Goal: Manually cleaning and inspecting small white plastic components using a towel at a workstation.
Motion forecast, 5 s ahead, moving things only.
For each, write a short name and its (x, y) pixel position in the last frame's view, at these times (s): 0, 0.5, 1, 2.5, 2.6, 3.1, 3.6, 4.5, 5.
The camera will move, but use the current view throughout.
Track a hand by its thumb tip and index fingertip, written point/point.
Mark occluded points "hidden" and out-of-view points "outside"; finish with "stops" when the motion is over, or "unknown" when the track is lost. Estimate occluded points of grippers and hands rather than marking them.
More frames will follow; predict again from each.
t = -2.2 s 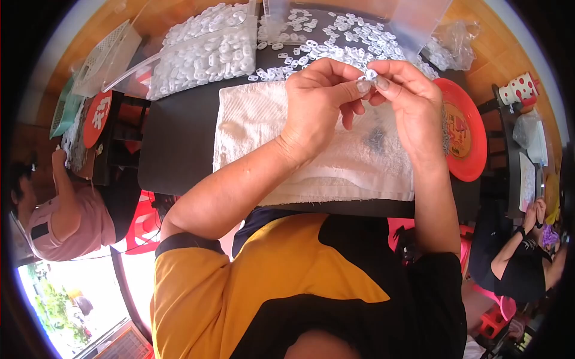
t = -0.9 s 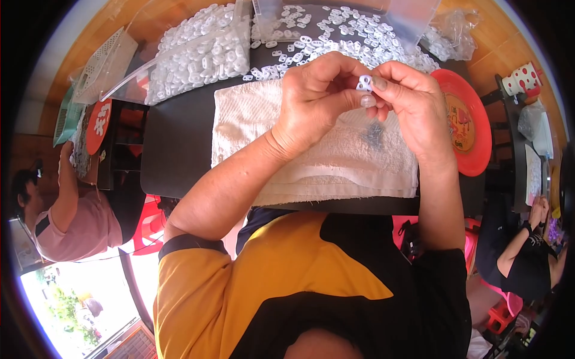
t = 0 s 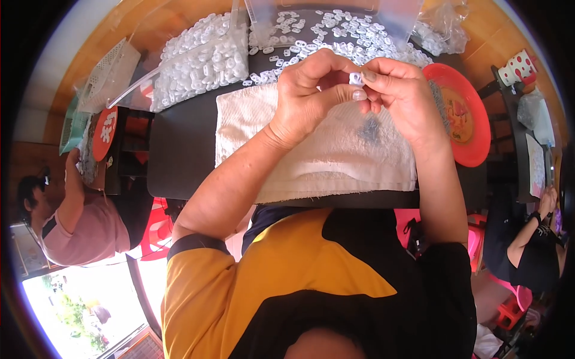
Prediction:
small metal wire ring: hidden hidden (336, 120) (347, 89) (346, 89) (348, 76) (346, 77) stops
left hand: (359, 93)/(355, 77) outside (294, 62)/(293, 57) (320, 113)/(317, 107) (324, 103)/(322, 99) (339, 78)/(340, 73) (341, 81)/(343, 75) (338, 84)/(337, 79) (337, 82)/(335, 76)
right hand: (368, 70)/(361, 81) (373, 62)/(366, 73) (345, 110)/(344, 107) (353, 88)/(345, 84) (353, 87)/(345, 84) (362, 75)/(352, 65) (358, 77)/(352, 68) (352, 77)/(347, 69) (353, 77)/(352, 77)

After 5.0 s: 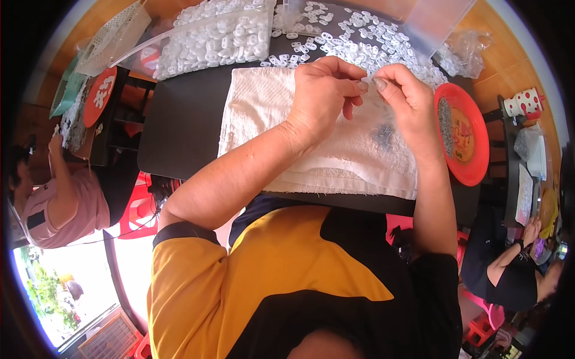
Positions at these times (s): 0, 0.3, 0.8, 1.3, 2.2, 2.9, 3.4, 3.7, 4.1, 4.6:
small metal wire ring: (369, 81) (371, 84) (364, 80) (362, 80) (358, 84) (359, 84) (361, 83) (361, 75) (363, 77) (366, 78)
white oval plastic piece: hidden hidden hidden hidden hidden hidden hidden (377, 62) (375, 70) (369, 72)
right hand: (380, 82)/(379, 81) (379, 83)/(378, 84) (368, 82)/(364, 88) (378, 77)/(375, 80) (381, 84)/(382, 82) (364, 57)/(361, 50) (357, 59)/(353, 56) (383, 58)/(374, 55) (382, 70)/(375, 62) (377, 74)/(370, 67)

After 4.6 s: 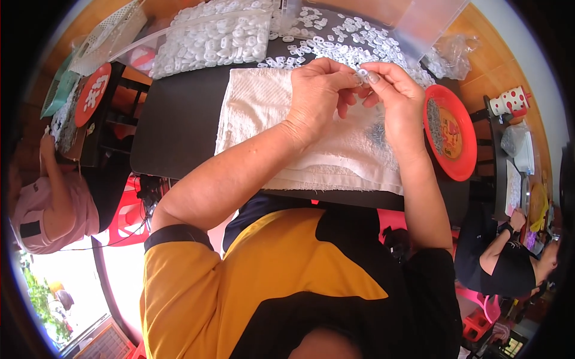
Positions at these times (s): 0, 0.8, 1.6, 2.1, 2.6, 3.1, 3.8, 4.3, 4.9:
small metal wire ring: (360, 79) (360, 86) (353, 97) hidden hidden hidden hidden hidden hidden
white oval plastic piece: (363, 74) (363, 78) hidden hidden hidden (371, 78) (371, 76) (371, 82) (372, 86)
left hand: (356, 76)/(353, 78) (357, 85)/(353, 80) (341, 92)/(346, 86) (344, 91)/(347, 91) (344, 89)/(348, 84) (364, 84)/(361, 85) (366, 82)/(361, 85) (366, 89)/(365, 74) (375, 103)/(373, 82)
right hand: (371, 75)/(364, 69) (370, 79)/(365, 80) (363, 95)/(361, 91) (361, 96)/(355, 92) (360, 95)/(357, 91) (378, 80)/(374, 81) (381, 78)/(374, 81) (381, 82)/(374, 87) (383, 83)/(374, 91)

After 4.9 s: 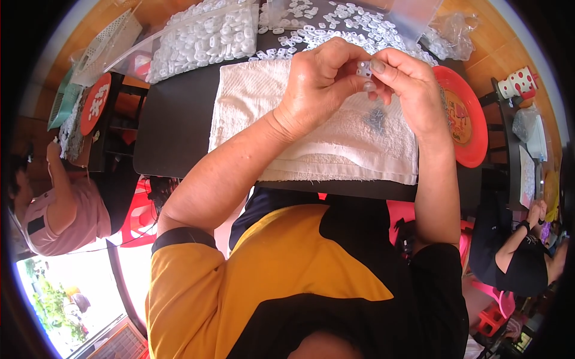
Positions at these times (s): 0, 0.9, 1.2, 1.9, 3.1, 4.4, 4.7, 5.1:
white oval plastic piece: (364, 68) (362, 82) (359, 80) (363, 64) (375, 65) (345, 91) stops
left hand: (369, 85)/(365, 63) (368, 98)/(360, 76) (366, 95)/(359, 74) (357, 68)/(356, 69) (337, 57)/(338, 60) (350, 63)/(349, 66) (349, 64)/(350, 68) (308, 36)/(311, 39)
right hand: (375, 64)/(368, 73) (371, 76)/(363, 88) (369, 75)/(362, 86) (370, 63)/(366, 60) (378, 65)/(371, 59) (365, 66)/(366, 69) (359, 70)/(358, 75) (375, 61)/(375, 60)

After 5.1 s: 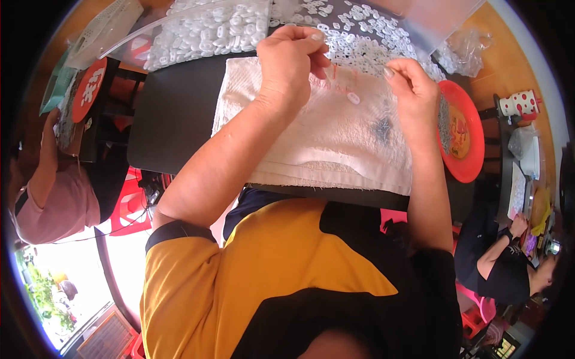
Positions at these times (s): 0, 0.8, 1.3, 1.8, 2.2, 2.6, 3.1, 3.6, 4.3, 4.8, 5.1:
white oval plastic piece: hidden hidden (366, 45) (363, 54) (365, 57) (365, 54) (369, 59) (372, 72) (375, 79) (370, 79) (366, 74)
left hand: (323, 37)/(325, 41) (303, 29)/(306, 32) (337, 46)/(339, 48) (354, 59)/(351, 61) (350, 60)/(346, 63) (350, 60)/(350, 61) (365, 68)/(358, 64) (374, 83)/(377, 61) (383, 99)/(383, 76) (381, 96)/(378, 78) (376, 90)/(375, 72)
right hand: (387, 72)/(387, 70) (357, 35)/(352, 30) (370, 47)/(368, 47) (375, 58)/(369, 55) (374, 61)/(368, 60) (377, 60)/(369, 56) (382, 62)/(372, 59) (387, 67)/(376, 70) (387, 74)/(379, 89) (383, 75)/(372, 89) (382, 75)/(370, 87)

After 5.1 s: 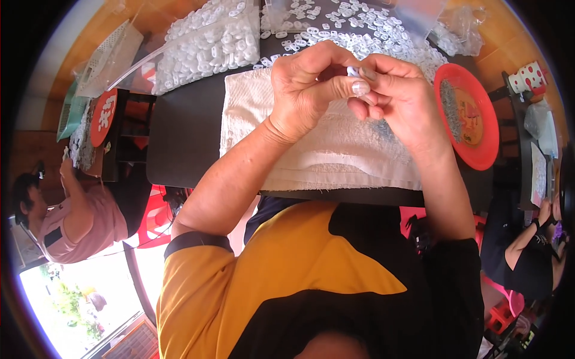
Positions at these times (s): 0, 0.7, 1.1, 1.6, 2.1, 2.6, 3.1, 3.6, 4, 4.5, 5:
white oval plastic piece: (353, 72) (359, 61) (360, 62) (364, 61) (371, 56) (372, 59) (370, 60) (373, 62) (375, 62) (367, 64) hidden
white plastic piece with holes: hidden hidden hidden hidden (326, 79) (326, 79) (326, 79) (326, 79) (326, 79) (334, 79) (342, 80)
left hand: (366, 86)/(362, 68) (353, 66)/(352, 70) (350, 69)/(349, 72) (328, 68)/(327, 74) (393, 351)/(412, 339) outside outside outside/(411, 351) (377, 355)/(401, 337) (333, 77)/(332, 73) (338, 82)/(343, 76)
right hand: (370, 70)/(360, 84) (364, 62)/(358, 61) (366, 62)/(359, 60) (367, 59)/(361, 58) (376, 55)/(369, 53) (375, 58)/(369, 55) (374, 59)/(367, 56) (376, 61)/(369, 56) (380, 62)/(373, 58) (373, 62)/(367, 59) (360, 74)/(357, 72)

